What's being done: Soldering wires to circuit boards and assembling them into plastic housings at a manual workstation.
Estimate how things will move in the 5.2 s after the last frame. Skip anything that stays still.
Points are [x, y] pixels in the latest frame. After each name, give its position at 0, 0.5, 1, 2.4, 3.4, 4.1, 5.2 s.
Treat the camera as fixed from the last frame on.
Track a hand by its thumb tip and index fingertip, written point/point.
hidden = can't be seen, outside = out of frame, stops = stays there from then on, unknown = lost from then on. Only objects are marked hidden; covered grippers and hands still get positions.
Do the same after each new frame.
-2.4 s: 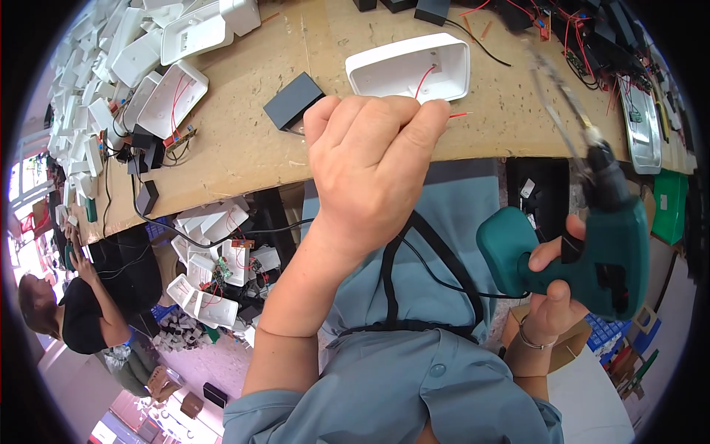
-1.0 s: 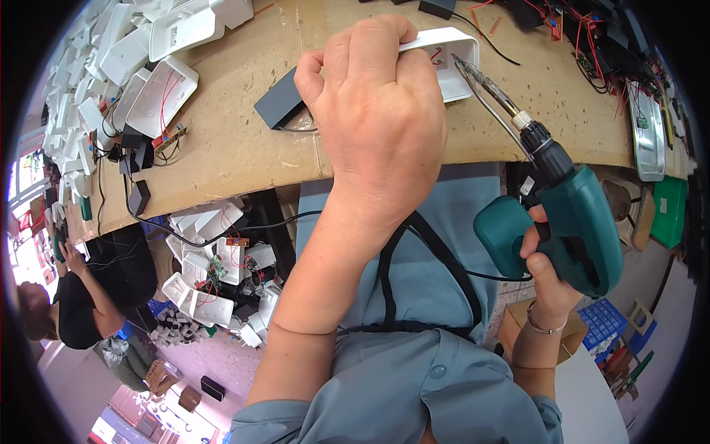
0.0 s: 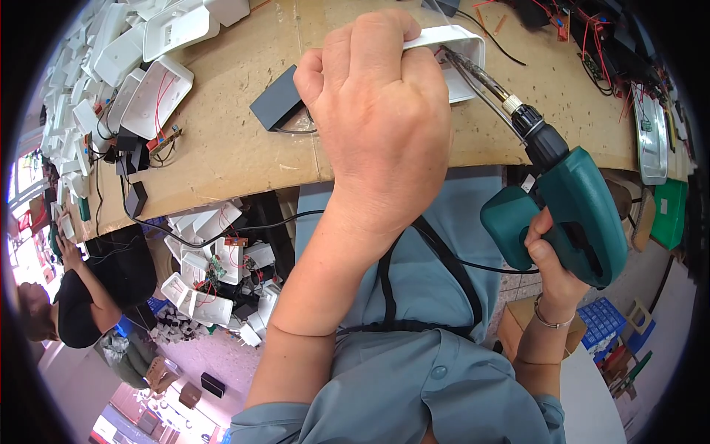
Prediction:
green soldering gun: [575, 213] [575, 216] [575, 222] [601, 244] [604, 245] [611, 264] [613, 248]
white plastic housing: [442, 62] [444, 63] [442, 63] [64, 115] [85, 113] stops
black box with wired circuit board: [276, 99] [279, 99] [277, 100] [103, 203] hidden hidden hidden
left hand: [428, 81]/[427, 61] [430, 79]/[426, 62] [426, 77]/[421, 62] [56, 134]/[58, 118] [114, 25]/[109, 30] [456, 132]/[460, 123] unknown
right hand: [529, 243]/[551, 200] [530, 246]/[556, 193] [527, 251]/[554, 193] [574, 267]/[598, 209] [577, 263]/[602, 208] [586, 286]/[611, 230] [590, 273]/[607, 217]

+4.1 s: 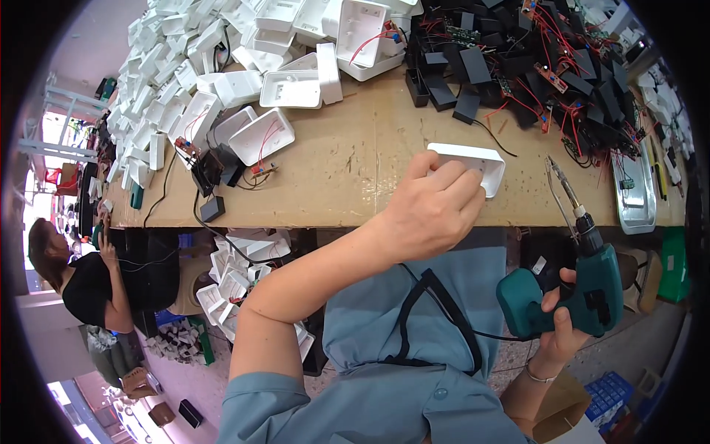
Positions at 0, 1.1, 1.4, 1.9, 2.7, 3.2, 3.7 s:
green soldering gun: [586, 291] [588, 281] [574, 258] [525, 225] [546, 212] [574, 228] [554, 313]
black box with wired circuit board: hidden [325, 37] [361, 158] [374, 171] [366, 159] [373, 171] [370, 168]
left hand: [466, 202]/[468, 195] outside [430, 200]/[443, 187] [448, 234]/[464, 224] [445, 201]/[448, 189] [461, 202]/[465, 190] [464, 175]/[460, 167]
right hand: [564, 308]/[585, 268] [568, 300]/[583, 259] [561, 294]/[555, 227] [520, 261]/[499, 203] [541, 234]/[530, 182] [563, 254]/[557, 201] [514, 332]/[543, 291]

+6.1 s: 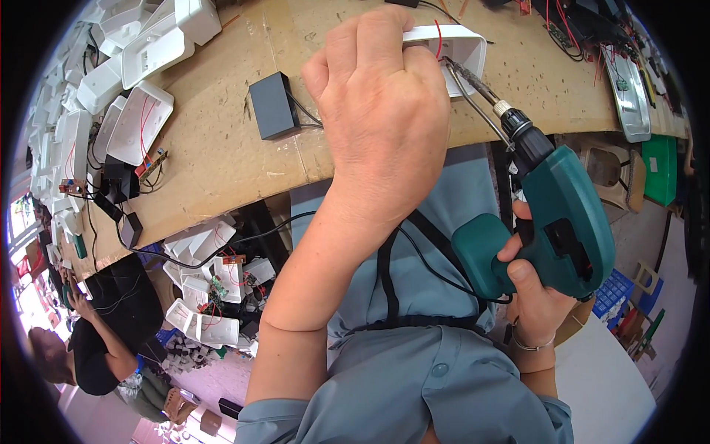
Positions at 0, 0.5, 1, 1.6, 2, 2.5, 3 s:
green soldering gun: [560, 222] [562, 227] [575, 247] [600, 248] [600, 246] [601, 244] [591, 251]
white plastic housing: hidden hidden [444, 61] [419, 49] [419, 49] [419, 49] [432, 58]
right hand: [510, 259]/[546, 196] [512, 265]/[548, 197] [520, 279]/[556, 211] [554, 276]/[584, 209] unknown

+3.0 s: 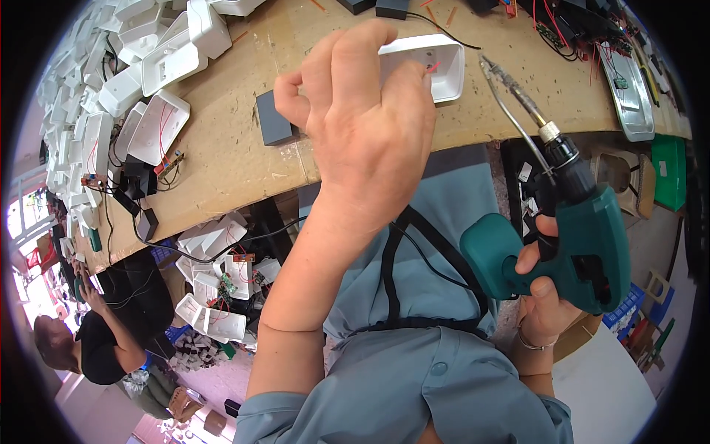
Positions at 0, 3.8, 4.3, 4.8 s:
green soldering gun: [585, 250] [559, 218] [556, 225] [579, 242]
right hand: [538, 279]/[568, 210] [510, 251]/[538, 193] [505, 256]/[535, 198] [528, 266]/[561, 204]

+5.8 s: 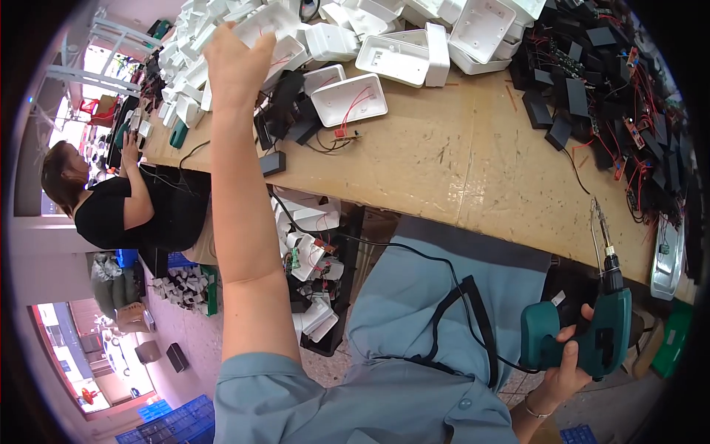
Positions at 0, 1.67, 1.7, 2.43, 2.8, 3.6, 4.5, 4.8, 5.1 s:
green soldering gun: [597, 333] [604, 339] [604, 339] [606, 340] [607, 332] [610, 312] [600, 269] [595, 267] [594, 262]
white plastic housing: [264, 24] [274, 57] stops
black box with wired circuit board: hidden hidden hidden [574, 70] [529, 37] [408, 150] [445, 179] [456, 187] [452, 186]
left hand: [270, 30]/[233, 20] [528, 239]/[542, 227] [528, 241]/[544, 229] [584, 91]/[584, 46] [523, 26]/[530, 24] [495, 169]/[493, 150] [518, 218]/[526, 215] [529, 242]/[536, 238] [528, 240]/[536, 233]
right hand: [573, 340]/[602, 311] [580, 344]/[608, 319] [580, 343]/[609, 318] [584, 341]/[610, 320] [584, 336]/[611, 313] [593, 337]/[610, 284] [588, 289]/[595, 237] [588, 293]/[587, 233] [585, 289]/[586, 231]

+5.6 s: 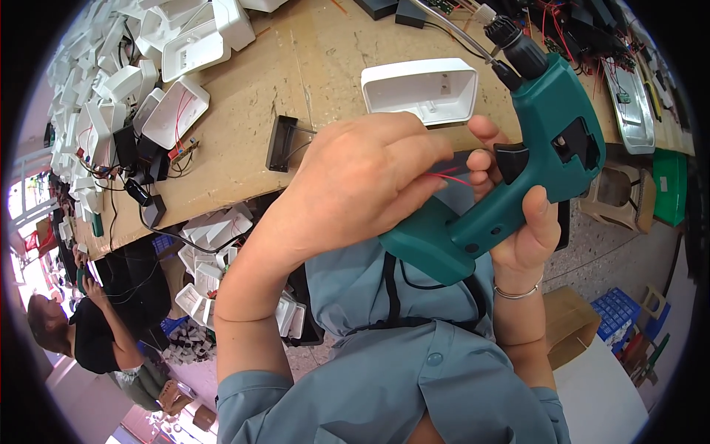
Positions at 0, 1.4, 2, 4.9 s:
green soldering gun: [546, 142] [586, 217] [550, 270] [549, 247]
left hand: [427, 175]/[436, 160] [424, 138]/[431, 123] [430, 101]/[427, 92] unknown
right hand: [543, 190]/[509, 110] [565, 257]/[560, 169] [506, 300]/[533, 243] [496, 278]/[516, 251]

